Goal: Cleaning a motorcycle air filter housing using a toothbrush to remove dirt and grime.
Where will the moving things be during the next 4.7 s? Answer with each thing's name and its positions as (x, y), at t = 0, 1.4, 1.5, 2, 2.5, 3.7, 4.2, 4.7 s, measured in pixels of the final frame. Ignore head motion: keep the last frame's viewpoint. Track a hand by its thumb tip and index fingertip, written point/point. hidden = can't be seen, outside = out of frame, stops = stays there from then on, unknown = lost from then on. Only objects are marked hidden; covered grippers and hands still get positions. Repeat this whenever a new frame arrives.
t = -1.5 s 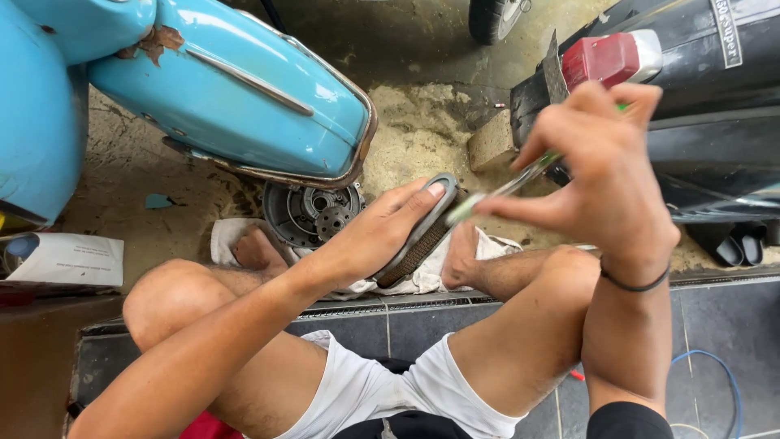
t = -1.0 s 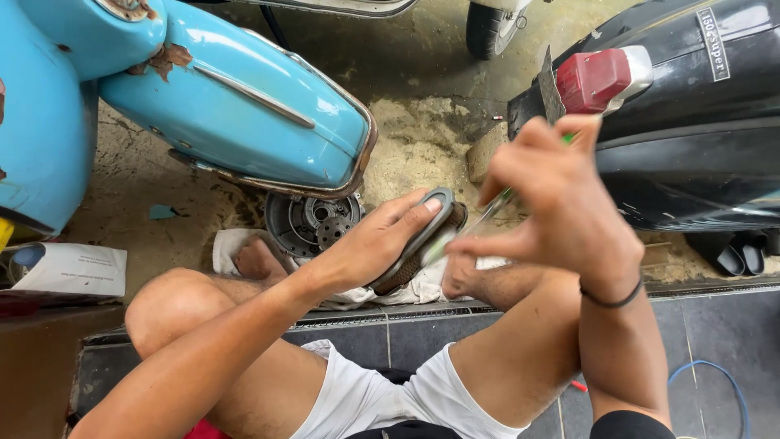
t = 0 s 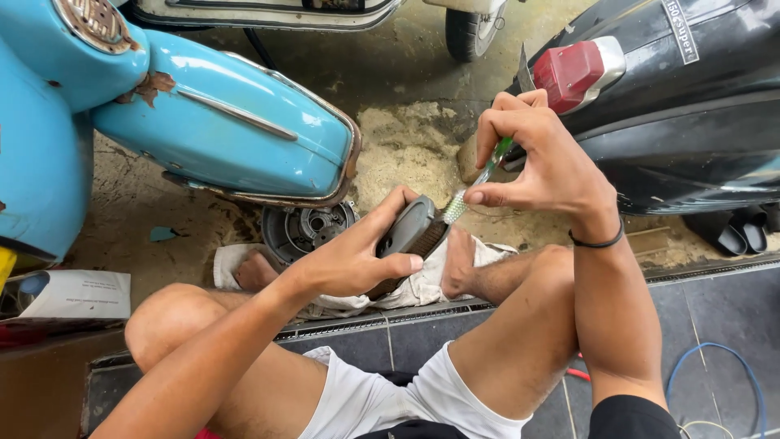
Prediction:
oval gray metal air filter: (413, 234) (414, 232) (421, 231) (375, 221) (406, 254) (419, 253) (418, 247) (417, 241)
green and clear toothbrush: (492, 162) (486, 183) (497, 158) (479, 152) (488, 187) (506, 211) (523, 211) (502, 215)
left hand: (412, 262)/(421, 216) (423, 254)/(444, 207) (425, 247)/(446, 202) (371, 186)/(391, 176) (403, 205)/(428, 239) (416, 210)/(422, 260) (413, 207)/(421, 252) (407, 200)/(420, 246)
right hand: (461, 206)/(493, 174) (444, 232)/(483, 193) (458, 191)/(493, 166) (475, 138)/(476, 153) (432, 239)/(479, 204) (430, 280)/(484, 239) (476, 268)/(511, 207) (430, 275)/(476, 238)

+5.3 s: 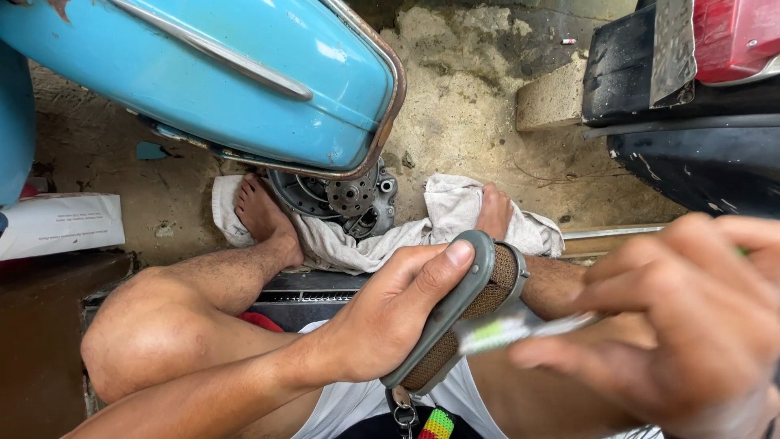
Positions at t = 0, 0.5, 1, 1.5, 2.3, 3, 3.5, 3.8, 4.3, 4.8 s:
oval gray metal air filter: (461, 312) (469, 318) (463, 315) (463, 313) (457, 313) (451, 303) (452, 322) (452, 317) (432, 300) (437, 321)
green and clear toothbrush: (609, 307) (588, 330) (611, 318) (612, 313) (626, 300) (649, 275) (556, 344) (612, 329) (633, 261) (541, 354)
left hand: (459, 251)/(468, 310) (470, 259)/(468, 320) (460, 252)/(470, 312) (463, 249)/(470, 309) (459, 248)/(481, 303) (456, 242)/(477, 292) (454, 264)/(475, 313) (460, 258)/(486, 296) (434, 242)/(460, 276) (438, 264)/(468, 304)
right hand: (500, 337)/(581, 307) (470, 401)/(535, 355) (498, 351)/(579, 319) (504, 331)/(588, 307) (497, 327)/(584, 303) (518, 278)/(609, 279) (443, 368)/(513, 361) (488, 341)/(564, 340) (496, 272)/(586, 272) (410, 402)/(510, 378)

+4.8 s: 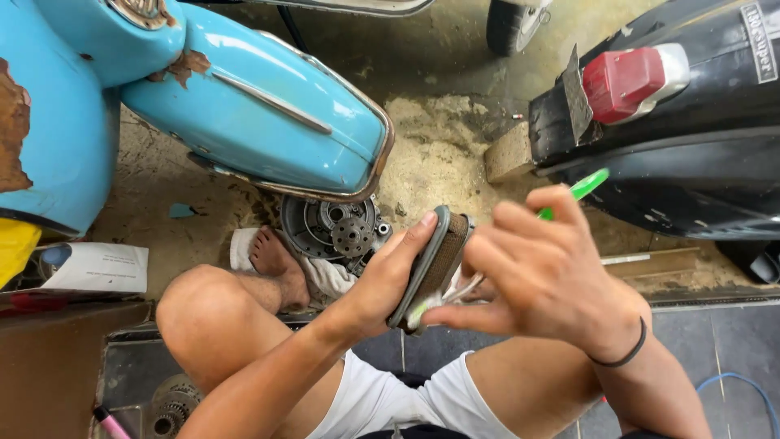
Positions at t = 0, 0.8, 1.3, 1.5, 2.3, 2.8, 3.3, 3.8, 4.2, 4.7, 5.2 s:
oval gray metal air filter: (430, 268) (419, 238) (420, 224) (423, 232) (436, 245) (443, 242) (440, 242) (443, 240) (438, 238) (438, 236) (434, 243)
green and clear toothbrush: (502, 256) (524, 183) (526, 186) (534, 173) (503, 208) (562, 166) (509, 208) (558, 179) (517, 203) (555, 176) (499, 223)
left hand: (426, 220)/(452, 255) (396, 196)/(439, 177) (400, 198)/(430, 162) (405, 205)/(440, 171) (420, 214)/(452, 187) (427, 217)/(457, 181) (430, 215)/(457, 182) (425, 214)/(454, 180) (424, 213)/(450, 178) (423, 211)/(452, 177) (429, 215)/(456, 184)
right hand: (415, 311)/(485, 279) (504, 181)/(501, 170) (486, 178)/(504, 184) (511, 152)/(525, 174) (467, 208)/(489, 219) (525, 157)/(555, 175) (462, 208)/(494, 223) (509, 169)/(539, 191) (474, 201)/(500, 220) (521, 167)/(544, 187) (451, 224)/(478, 240)

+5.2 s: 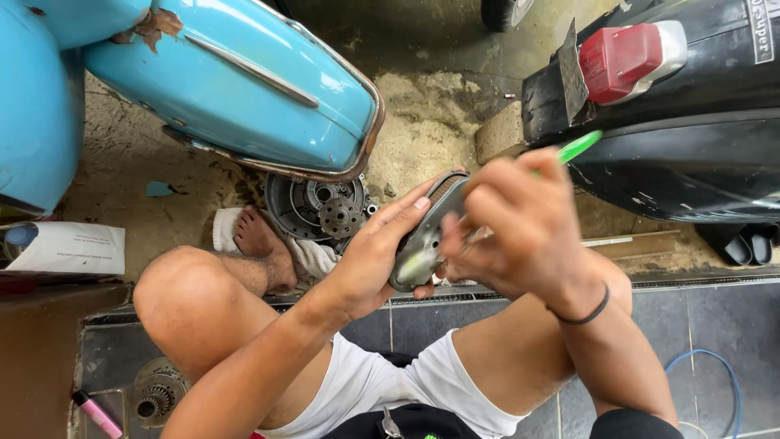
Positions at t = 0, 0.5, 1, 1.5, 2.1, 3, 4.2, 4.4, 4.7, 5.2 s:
oval gray metal air filter: (429, 233) (431, 221) (427, 221) (424, 214) (428, 223) (430, 227) (433, 235) stops
green and clear toothbrush: (497, 213) (542, 181) (476, 233) (522, 190) (532, 184) (544, 174) (514, 199) (569, 157) (570, 157) (525, 195)
left hand: (426, 204)/(453, 173) (414, 194)/(439, 159) (408, 195)/(434, 164) (399, 186)/(429, 153) (408, 198)/(439, 168) (413, 198)/(441, 168) (420, 206)/(454, 178) stops
right hand: (448, 213)/(476, 230) (509, 169)/(532, 194) (437, 228)/(467, 241) (488, 182)/(514, 203) (498, 173)/(518, 191) (508, 163)/(526, 177) (481, 181)/(506, 205) (538, 142)/(560, 162) (538, 142)/(563, 163) (478, 177)/(510, 198)

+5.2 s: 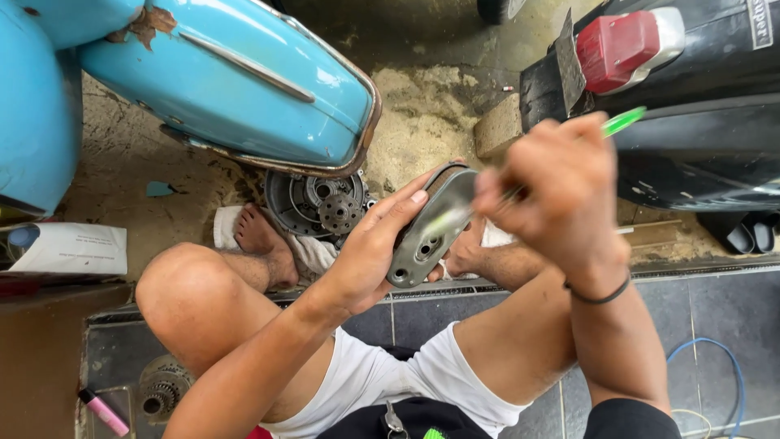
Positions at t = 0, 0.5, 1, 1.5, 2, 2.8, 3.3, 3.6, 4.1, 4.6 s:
oval gray metal air filter: (434, 226) (430, 219) (430, 218) (428, 217) (422, 207) (430, 219) (429, 216) (429, 214) (415, 205) (385, 179)
green and clear toothbrush: (526, 185) (553, 169) (545, 178) (503, 212) (536, 180) (503, 202) (523, 181) (518, 184) (522, 177) (473, 181)
left hand: (422, 197)/(457, 168) (410, 191)/(440, 161) (409, 191)/(440, 160) (406, 190)/(439, 160) (399, 181)/(431, 149) (416, 192)/(444, 164) (416, 190)/(445, 155) (414, 190)/(441, 155) (394, 178)/(419, 141) (354, 155)/(375, 108)
right hand: (479, 168)/(511, 189) (522, 150)/(541, 175) (514, 161)/(534, 183) (468, 202)/(490, 222) (502, 166)/(527, 190) (460, 188)/(492, 218) (484, 166)/(508, 196) (475, 168)/(506, 195) (469, 157)/(517, 179) (465, 187)/(452, 165)

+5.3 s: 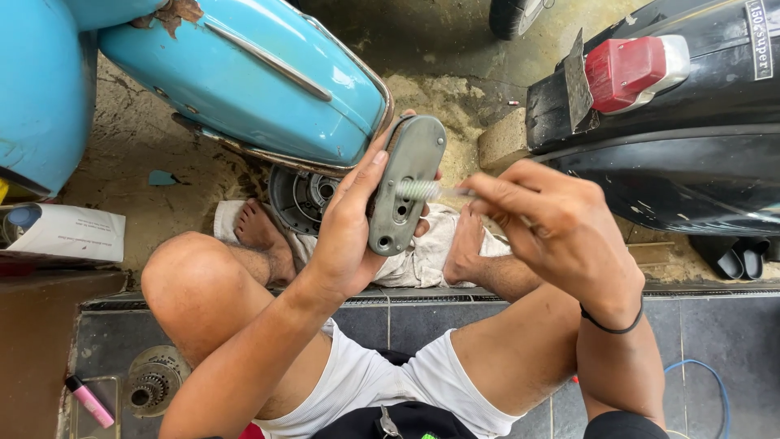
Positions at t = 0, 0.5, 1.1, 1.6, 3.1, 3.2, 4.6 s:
green and clear toothbrush: (485, 198) (486, 203) (490, 207) (492, 204) (492, 200) (485, 228) (483, 220)
right hand: (488, 209)/(468, 183) (497, 220)/(462, 191) (499, 220)/(465, 191) (504, 221)/(470, 188) (508, 222)/(472, 186) (511, 239)/(458, 209) (508, 240)/(456, 210)

